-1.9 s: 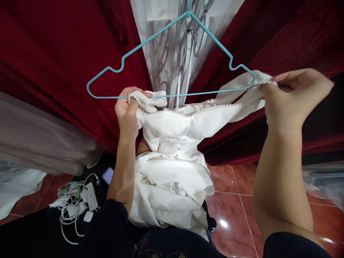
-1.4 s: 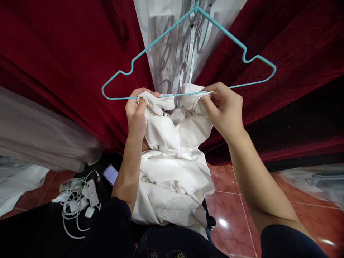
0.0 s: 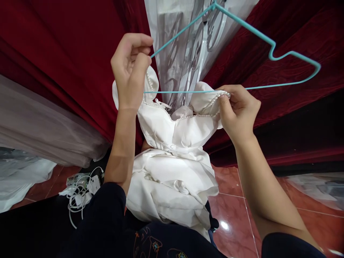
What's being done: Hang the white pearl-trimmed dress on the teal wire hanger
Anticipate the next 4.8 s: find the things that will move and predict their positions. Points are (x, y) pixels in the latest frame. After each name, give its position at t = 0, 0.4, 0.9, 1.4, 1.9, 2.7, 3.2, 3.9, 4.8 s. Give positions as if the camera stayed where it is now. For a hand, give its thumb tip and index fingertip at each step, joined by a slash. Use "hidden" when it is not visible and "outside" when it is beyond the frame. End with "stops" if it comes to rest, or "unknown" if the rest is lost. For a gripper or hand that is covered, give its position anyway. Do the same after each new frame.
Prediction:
teal wire hanger: (212, 56) (208, 56) (199, 57) (196, 58) (201, 58) (204, 60) (206, 59) (202, 60) (196, 56)
left hand: (141, 64)/(152, 46) (167, 87)/(169, 99) (158, 85)/(157, 91) (154, 84)/(153, 92) (153, 89)/(155, 93) (150, 104)/(144, 97) (123, 87)/(129, 78) (133, 96)/(133, 91) (151, 92)/(153, 94)
right hand: (220, 96)/(215, 96) (219, 95)/(213, 94) (236, 106)/(243, 92) (287, 68)/(300, 72) (229, 81)/(236, 70) (193, 107)/(192, 93) (199, 99)/(193, 94) (198, 97)/(193, 95) (237, 73)/(258, 60)

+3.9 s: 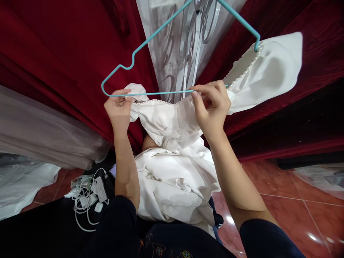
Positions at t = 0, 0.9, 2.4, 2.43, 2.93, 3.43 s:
teal wire hanger: (196, 53) (189, 49) (202, 48) stops
left hand: (129, 96)/(128, 91) (145, 90)/(148, 92) (136, 102)/(136, 101) (133, 102)/(133, 101) (125, 39)/(110, 40) (170, 86)/(166, 95)
right hand: (194, 92)/(190, 90) (234, 64)/(256, 49) (221, 87)/(219, 83) (221, 87)/(219, 83) (217, 92)/(214, 88) (217, 87)/(214, 85)

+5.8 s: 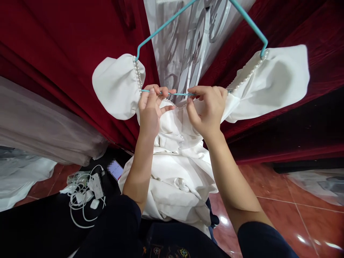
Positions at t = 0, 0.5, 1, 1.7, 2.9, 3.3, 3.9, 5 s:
teal wire hanger: (204, 52) (205, 49) (205, 49) (211, 50) (199, 46) (200, 47) (209, 46) (214, 48)
left hand: (156, 87)/(158, 94) (155, 91)/(156, 88) (101, 74)/(108, 61) (114, 71)/(114, 79) (155, 94)/(162, 92) (154, 89)/(155, 90) (156, 104)/(163, 98) (128, 4)/(136, 11)
right hand: (189, 101)/(187, 95) (193, 95)/(188, 95) (195, 94)/(190, 95) (194, 93)/(195, 96) (270, 48)/(272, 41) (273, 91)/(267, 87) (238, 87)/(226, 88) (234, 89)/(232, 98)

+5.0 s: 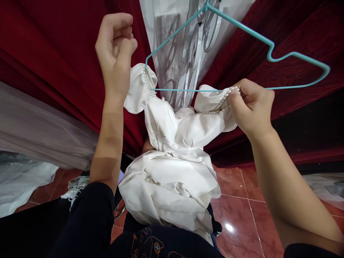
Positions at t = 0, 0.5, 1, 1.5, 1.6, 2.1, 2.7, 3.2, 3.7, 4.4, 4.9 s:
teal wire hanger: (210, 56) (208, 54) (198, 58) (197, 59) (198, 58) (200, 59) (205, 59) (200, 59) (204, 58) (207, 59) (206, 60)
left hand: (127, 24)/(135, 27) (170, 97)/(187, 91) (163, 103)/(181, 99) (164, 103)/(179, 100) (165, 103)/(179, 102) (162, 92)/(152, 74) (98, 63)/(105, 67) (154, 112)/(157, 113) (161, 100)/(165, 99) (168, 105)/(168, 106) (164, 102)/(165, 98)
right hand: (230, 95)/(230, 103) (246, 102)/(263, 88) (320, 45)/(329, 61) (237, 65)/(233, 59) (191, 107)/(186, 103) (188, 103)/(180, 101) (198, 103)/(186, 106) (196, 104)/(186, 108) (200, 105)/(190, 110) stops

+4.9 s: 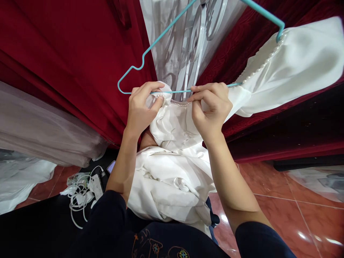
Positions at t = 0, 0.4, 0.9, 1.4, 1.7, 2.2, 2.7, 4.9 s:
teal wire hanger: (209, 49) (201, 45) (193, 43) (198, 43) (201, 42) (215, 39) (212, 45) (196, 46)
white pearl-trimmed dress: (175, 153) (176, 151) (174, 154) (174, 153) (175, 152) (171, 153) (168, 154) (173, 153)
left hand: (162, 96)/(164, 92) (155, 93)/(162, 91) (150, 89)/(157, 88) (152, 91)/(158, 89) (153, 90)/(161, 89) (134, 113)/(140, 107) (111, 59)/(111, 46) (168, 91)/(186, 91)
right hand: (199, 100)/(190, 104) (236, 67)/(261, 48) (299, 50)/(302, 44) (273, 98)/(280, 83) (238, 91)/(231, 80) (230, 81)/(229, 81) (225, 85)/(223, 85) (248, 45)/(262, 38)

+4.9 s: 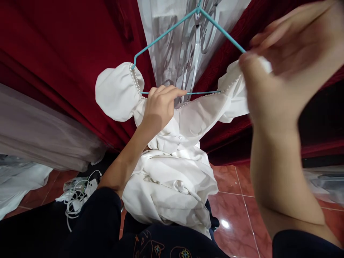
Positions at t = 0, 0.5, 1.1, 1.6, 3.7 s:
left hand: (168, 97)/(185, 97) (175, 101)/(184, 101) (171, 97)/(179, 86) (110, 66)/(119, 66) (150, 98)/(159, 96)
right hand: (236, 60)/(247, 55) (187, 104)/(182, 96) (190, 101)/(188, 97) (186, 98)/(185, 101) (241, 104)/(237, 98)

